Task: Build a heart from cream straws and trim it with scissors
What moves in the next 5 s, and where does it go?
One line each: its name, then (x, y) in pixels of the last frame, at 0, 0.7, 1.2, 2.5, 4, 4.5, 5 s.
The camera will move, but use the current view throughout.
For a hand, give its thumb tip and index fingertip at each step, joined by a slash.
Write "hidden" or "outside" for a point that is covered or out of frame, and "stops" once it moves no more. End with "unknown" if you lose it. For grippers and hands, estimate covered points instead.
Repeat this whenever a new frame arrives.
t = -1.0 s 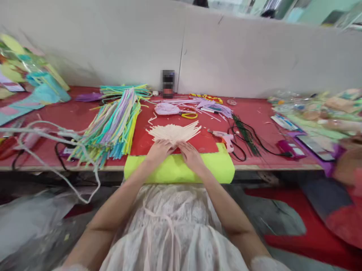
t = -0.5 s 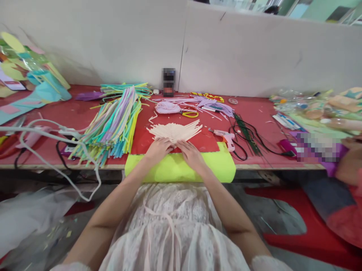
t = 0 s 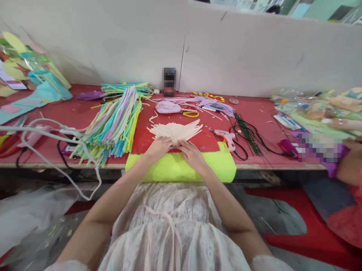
left hand: (173, 148)/(174, 148) (175, 146)/(175, 148) (173, 149)/(174, 148) (161, 143)/(164, 140) (167, 144)/(168, 144) (174, 149)/(174, 148) (176, 147)/(175, 148)

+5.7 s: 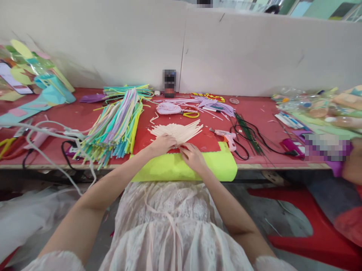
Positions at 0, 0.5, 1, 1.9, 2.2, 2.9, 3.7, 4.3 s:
cream straw V-shaped bundle: (176, 133) (177, 133) (176, 133) (177, 134) (173, 134) (183, 107) (167, 136) (165, 135)
left hand: (176, 147)/(176, 148) (174, 149)/(174, 148) (175, 148)/(175, 149) (171, 131)/(169, 126) (165, 127)/(164, 126) (166, 107)/(166, 108) (161, 140)/(159, 138) (160, 141)/(158, 139)
right hand: (182, 153)/(177, 149) (183, 152)/(177, 149) (182, 153)/(177, 149) (194, 143)/(190, 143) (195, 143)/(191, 142) (180, 153)/(186, 138) (188, 145)/(187, 139) (233, 137)/(231, 136)

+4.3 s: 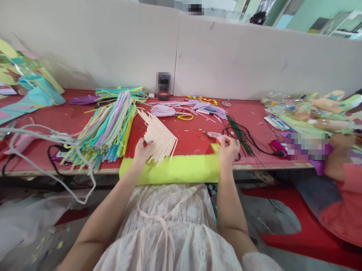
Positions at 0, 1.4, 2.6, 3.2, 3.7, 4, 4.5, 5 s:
pink hot glue gun: (221, 138) (194, 127) (190, 131) (191, 132) (186, 136) stops
left hand: (153, 144)/(151, 142) (170, 137)/(175, 136) stops
right hand: (225, 139)/(223, 138) (195, 135)/(200, 129) (192, 138)/(195, 132) (193, 139)/(196, 133) (189, 143)/(191, 137) stops

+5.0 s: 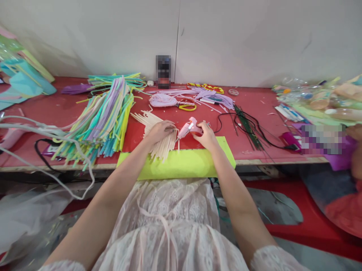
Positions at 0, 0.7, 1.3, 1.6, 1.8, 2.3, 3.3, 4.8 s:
pink hot glue gun: (190, 126) (193, 124) (194, 124) (194, 122) (194, 122) (195, 121) (206, 122) (206, 122)
right hand: (193, 135)/(196, 128) (195, 131)/(199, 126) (196, 131)/(199, 125) (196, 130)/(199, 125) (197, 130)/(200, 125) (197, 129)/(200, 124) (186, 130)/(184, 129) (179, 132)/(179, 131)

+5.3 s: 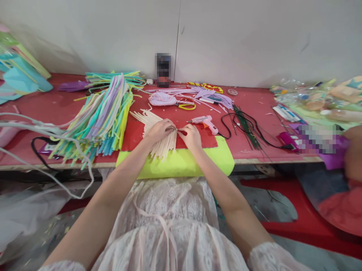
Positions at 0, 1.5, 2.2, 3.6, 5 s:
right hand: (179, 132)/(178, 130) (178, 134)/(178, 130) (177, 141)/(176, 133) stops

